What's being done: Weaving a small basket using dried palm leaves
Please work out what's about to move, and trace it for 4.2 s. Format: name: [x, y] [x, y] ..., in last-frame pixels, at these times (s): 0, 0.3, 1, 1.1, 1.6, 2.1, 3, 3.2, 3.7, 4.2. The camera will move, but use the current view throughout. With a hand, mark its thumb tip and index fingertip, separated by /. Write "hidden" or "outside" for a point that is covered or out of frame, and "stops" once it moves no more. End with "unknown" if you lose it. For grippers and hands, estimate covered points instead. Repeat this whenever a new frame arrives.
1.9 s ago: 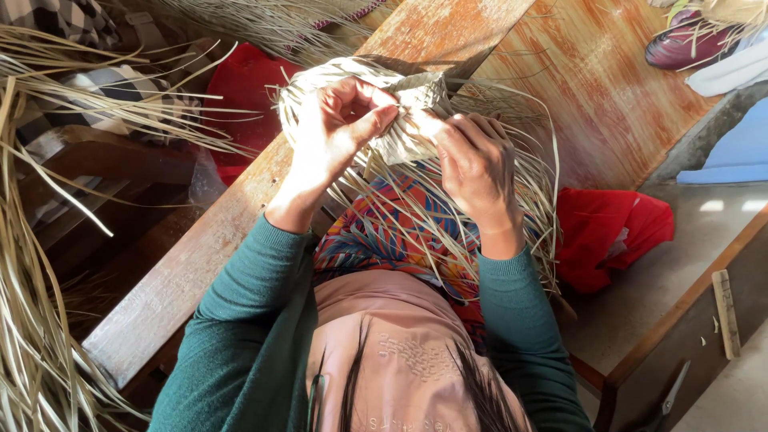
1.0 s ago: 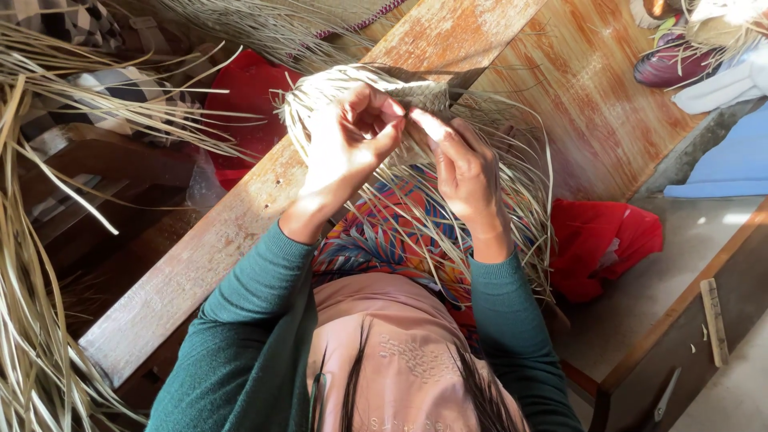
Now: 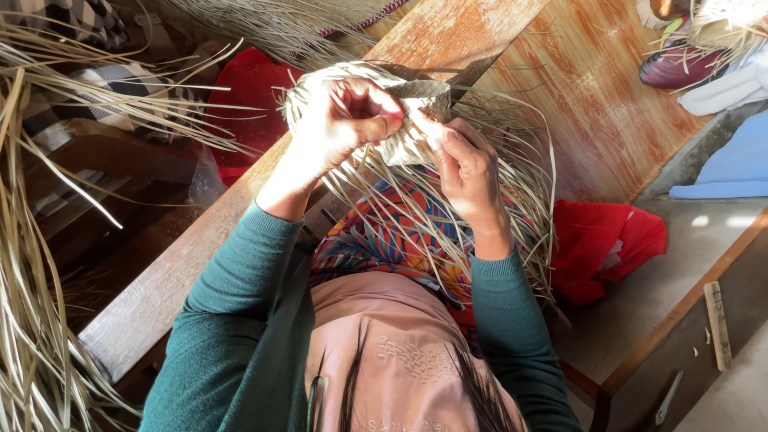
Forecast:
small woven palm-leaf basket: [414, 120] [415, 122] [415, 125] [416, 125] [412, 125] [409, 126] [416, 124] [418, 125] [414, 119] [455, 124]
left hand: [401, 122]/[398, 114] [404, 123]/[398, 119] [411, 119]/[404, 116] [411, 115]/[404, 116] [406, 118]/[405, 120] [401, 116]/[406, 117] [408, 136]/[406, 103] [410, 136]/[420, 106] [404, 138]/[403, 107] [435, 176]/[418, 162]
right hand: [437, 137]/[421, 117] [438, 139]/[428, 132] [438, 142]/[436, 113] [439, 141]/[435, 112] [438, 141]/[439, 107] [433, 143]/[435, 106] [432, 147]/[443, 131] [435, 152]/[436, 133] [443, 154]/[447, 127] [476, 171]/[474, 164]

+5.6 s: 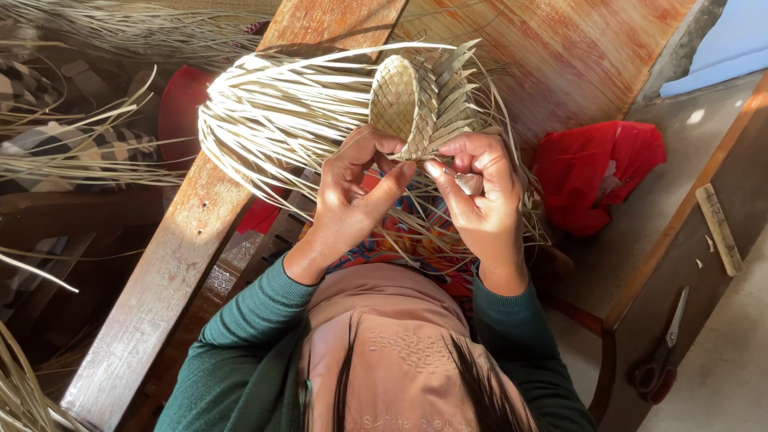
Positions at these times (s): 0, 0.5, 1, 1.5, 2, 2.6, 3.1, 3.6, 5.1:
small woven palm-leaf basket: [422, 102] [410, 106] [412, 110] [401, 107] [395, 109] [397, 113] [401, 119] [411, 164] [443, 192]
small metal weaving tool with white handle: [466, 180] [452, 173] [453, 171] [446, 164] [441, 169] [447, 174] [460, 177] hidden hidden
left hand: [411, 165]/[407, 154] [407, 166]/[401, 157] [393, 154]/[394, 155] [398, 163]/[392, 157] [410, 180]/[383, 160] [399, 171]/[389, 157] [398, 158]/[395, 153] [393, 157]/[403, 162] [446, 195]/[446, 206]
right hand: [433, 156]/[445, 148] [435, 154]/[435, 158] [420, 149]/[435, 146] [404, 156]/[421, 157] [418, 154]/[412, 152] [420, 154]/[412, 148] [421, 154]/[428, 160] [514, 171]/[526, 139] [448, 194]/[511, 216]

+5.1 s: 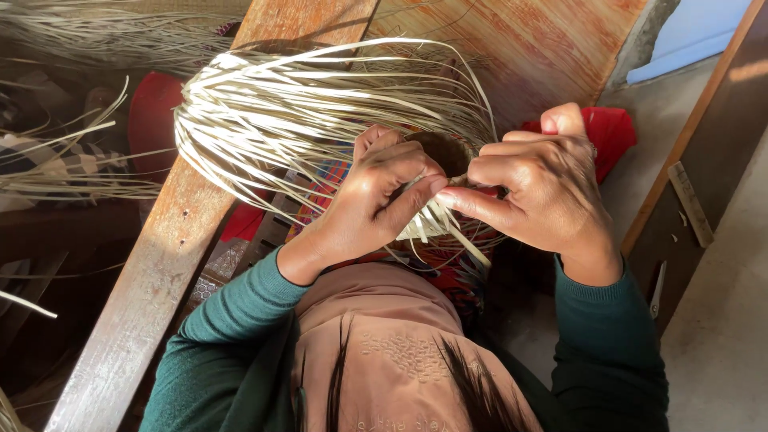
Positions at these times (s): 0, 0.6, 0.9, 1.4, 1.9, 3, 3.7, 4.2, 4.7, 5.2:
small woven palm-leaf basket: [434, 180] [445, 157] [437, 148] [435, 150] [433, 137] [429, 141] [429, 146] [429, 128] [431, 128] [423, 117]
small metal weaving tool with white handle: hidden [519, 179] [508, 177] [500, 180] [509, 185] [489, 177] [487, 179] [487, 176] [488, 180] [488, 164]
left hand: [439, 182]/[439, 194] [423, 176]/[432, 179] [427, 180]/[438, 179] [430, 181]/[440, 181] [422, 168]/[426, 166] [420, 172]/[427, 172] [428, 179]/[419, 170] [421, 165]/[423, 158] [429, 174]/[422, 165] [418, 170]/[415, 157]
right hand: [438, 183]/[502, 201] [489, 169]/[473, 187] [458, 183]/[470, 191] [467, 178]/[467, 184] [469, 173]/[475, 174] [462, 174]/[468, 175] [449, 175]/[454, 171] [441, 177]/[446, 158] [444, 165]/[454, 166] [449, 156]/[456, 146]

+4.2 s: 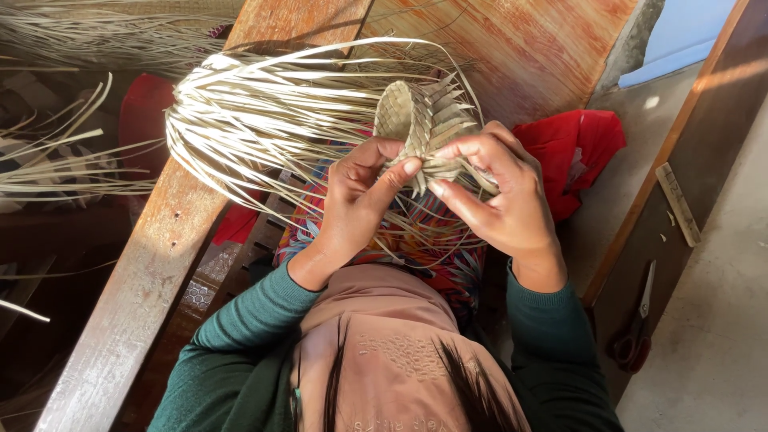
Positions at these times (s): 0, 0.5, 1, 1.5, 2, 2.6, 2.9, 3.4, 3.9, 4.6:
small woven palm-leaf basket: [422, 130] [425, 129] [416, 118] [412, 152] [402, 163] [322, 135] [308, 128] [303, 134] [296, 137] [300, 124]
small metal weaving tool with white handle: [480, 176] [482, 181] [481, 165] [486, 163] [465, 193] [449, 156] hidden hidden hidden hidden
left hand: [416, 166]/[417, 159] [424, 175]/[416, 166] [413, 171]/[409, 158] [408, 170]/[395, 167] [419, 185]/[402, 180] [326, 133]/[339, 132] [301, 107]/[302, 129] [308, 130]/[316, 133] [301, 110]/[308, 119] [294, 127]/[303, 117]
right hand: [435, 178]/[440, 159] [438, 165]/[448, 167] [442, 157]/[449, 147] [462, 140]/[464, 162] [424, 184]/[429, 171] [415, 168]/[436, 152] [424, 135]/[395, 119] [347, 147]/[311, 138] [330, 135]/[311, 133] [334, 131]/[321, 130]

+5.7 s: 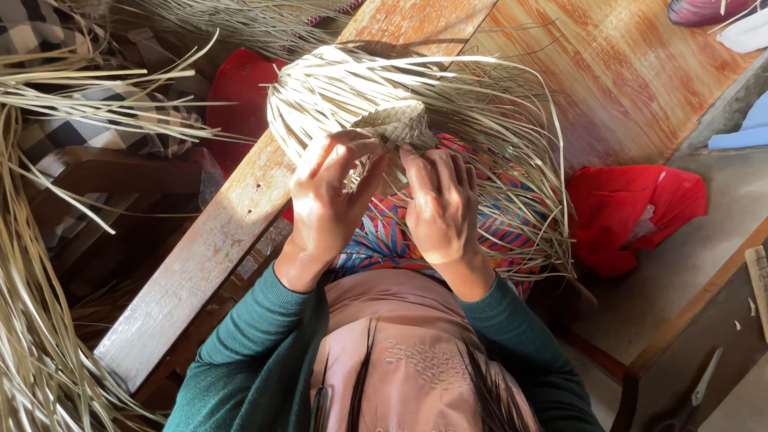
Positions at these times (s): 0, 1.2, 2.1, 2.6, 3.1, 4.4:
small woven palm-leaf basket: [389, 142] [388, 146] [386, 149] [383, 150] [396, 147] [546, 185]
left hand: [384, 149]/[379, 145] [374, 157]/[378, 149] [361, 167]/[373, 161] [364, 160]/[372, 158] [381, 158]/[383, 160] [529, 214]/[510, 230]
right hand: [415, 170]/[400, 151] [402, 174]/[399, 171] [404, 179]/[389, 159] [403, 184]/[386, 164] [408, 187]/[430, 138] [482, 227]/[552, 175]

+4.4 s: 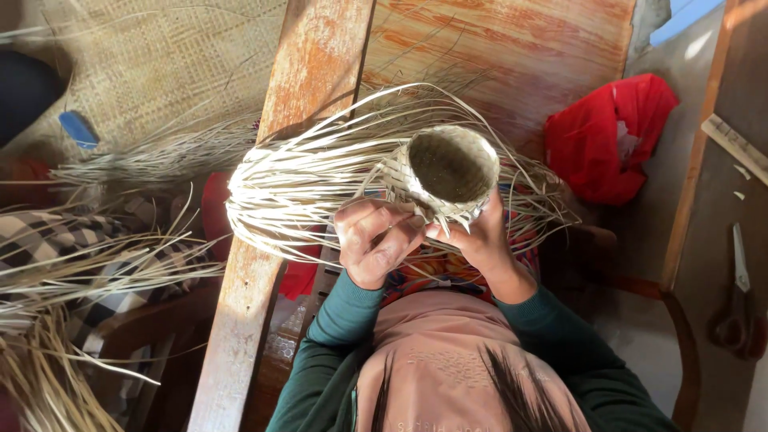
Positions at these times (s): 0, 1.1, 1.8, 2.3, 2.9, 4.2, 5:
small woven palm-leaf basket: [445, 175] [472, 149] [447, 135] [449, 127] [438, 125] [362, 160] [295, 182]
small metal weaving tool with white handle: hidden [508, 193] [482, 168] [474, 169] [482, 145] [424, 174] [364, 175]
left hand: [421, 211]/[415, 230] [432, 185]/[426, 175] [420, 170]/[418, 162] [437, 168]/[432, 159] [409, 166]/[404, 163] [348, 208]/[349, 198] [261, 199]/[259, 188]
right hand: [429, 229]/[462, 160] [450, 183]/[502, 141] [431, 178]/[452, 138] [433, 178]/[458, 128] [430, 177]/[482, 110] [375, 192]/[383, 174] [329, 186]/[335, 163]

